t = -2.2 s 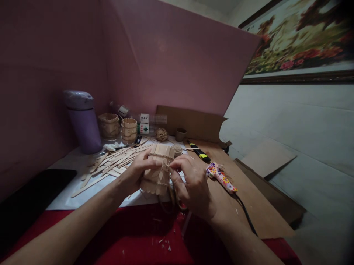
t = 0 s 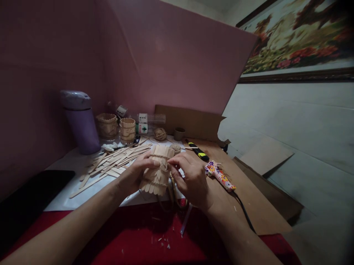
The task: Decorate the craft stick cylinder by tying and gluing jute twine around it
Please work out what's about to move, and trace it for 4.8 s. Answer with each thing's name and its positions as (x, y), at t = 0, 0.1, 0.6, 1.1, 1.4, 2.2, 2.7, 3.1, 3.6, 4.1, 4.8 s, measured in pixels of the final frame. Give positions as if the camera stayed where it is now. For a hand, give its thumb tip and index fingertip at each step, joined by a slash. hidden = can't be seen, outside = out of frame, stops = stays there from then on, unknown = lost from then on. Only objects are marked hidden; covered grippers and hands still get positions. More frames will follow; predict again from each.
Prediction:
right hand: (170, 164)/(167, 165) (171, 163)/(168, 165) (176, 161)/(173, 163) (170, 166)/(169, 169) (177, 161)/(175, 165) (172, 164)/(171, 167) (170, 168)/(169, 171) (169, 166)/(170, 170) (169, 169)/(168, 170) (173, 165)/(172, 169) (176, 163)/(175, 167)

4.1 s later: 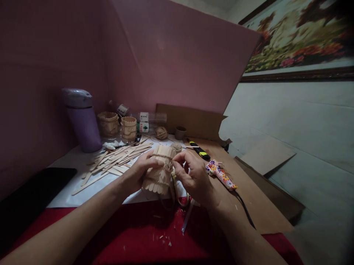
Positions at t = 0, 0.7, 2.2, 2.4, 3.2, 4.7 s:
craft stick cylinder with twine bands: (159, 169) (159, 169) (150, 156) (148, 152) (149, 154) (155, 164)
left hand: (167, 163)/(168, 156) (167, 164)/(167, 157) (152, 149)/(157, 145) (148, 147)/(154, 141) (152, 150)/(156, 143) (162, 159)/(164, 150)
right hand: (175, 163)/(174, 167) (177, 161)/(177, 165) (196, 145)/(196, 148) (185, 153)/(186, 159) (182, 163)/(178, 165) (177, 165)/(172, 165)

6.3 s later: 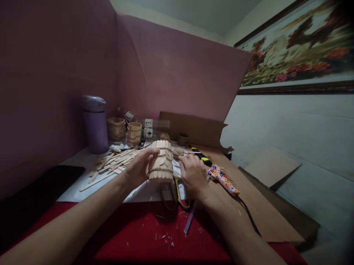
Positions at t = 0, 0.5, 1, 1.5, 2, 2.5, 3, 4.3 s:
craft stick cylinder with twine bands: (161, 160) (163, 158) (166, 152) (162, 151) (162, 151) (168, 156) (170, 159) (169, 162)
left hand: (159, 152)/(167, 152) (163, 149)/(163, 145) (168, 157)/(171, 147) (167, 153)/(165, 146) (169, 155)/(164, 147) (169, 157)/(171, 150) (172, 161)/(174, 152) (173, 168)/(175, 156)
right hand: (181, 161)/(178, 161) (160, 172)/(170, 152) (165, 167)/(175, 151) (170, 166)/(176, 167) (172, 167)/(170, 168) (182, 160)/(176, 157) (179, 162)/(176, 164) (180, 164)/(177, 163)

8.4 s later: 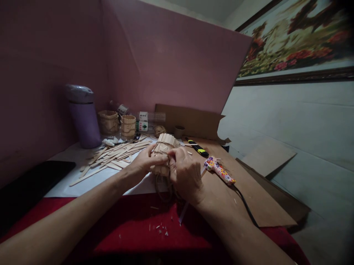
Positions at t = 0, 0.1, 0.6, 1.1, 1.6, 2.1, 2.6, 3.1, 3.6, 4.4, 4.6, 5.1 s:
craft stick cylinder with twine bands: (163, 155) (163, 155) (160, 153) (160, 153) (163, 154) (163, 155) (160, 155) (159, 155) (159, 155) (157, 154) (157, 153) (155, 151)
left hand: (170, 158)/(170, 148) (170, 157)/(169, 148) (164, 154)/(167, 150) (163, 153)/(165, 151) (165, 155)/(169, 151) (166, 154)/(169, 150) (162, 152)/(166, 152) (158, 150)/(164, 152) (158, 152)/(164, 153) (159, 152)/(162, 150) (157, 151)/(161, 150) (154, 148)/(162, 147)
right hand: (170, 155)/(168, 155) (173, 155)/(169, 153) (176, 153)/(172, 152) (173, 151)/(171, 154) (176, 153)/(173, 155) (176, 153)/(173, 155) (176, 148)/(173, 152) (174, 152)/(170, 154) (171, 154)/(170, 157) (172, 151)/(171, 156) (173, 148)/(169, 151) (174, 158)/(166, 148)

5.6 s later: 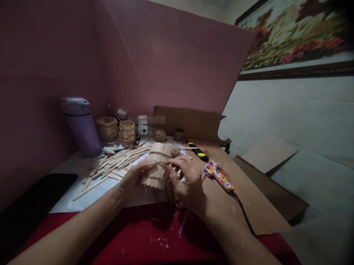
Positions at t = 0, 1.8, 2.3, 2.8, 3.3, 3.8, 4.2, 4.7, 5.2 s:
left hand: (159, 164)/(162, 161) (162, 165)/(169, 159) (158, 156)/(166, 160) (156, 156)/(164, 160) (157, 157)/(166, 163) (159, 161)/(170, 163) (160, 165)/(166, 158) (164, 166)/(167, 159) (165, 169)/(167, 159)
right hand: (170, 168)/(166, 163) (175, 157)/(177, 155) (174, 157)/(176, 152) (168, 171)/(163, 162) (165, 172)/(159, 167) (167, 172)/(159, 167) (174, 163)/(170, 161) (168, 166)/(168, 168) (167, 165)/(171, 163)

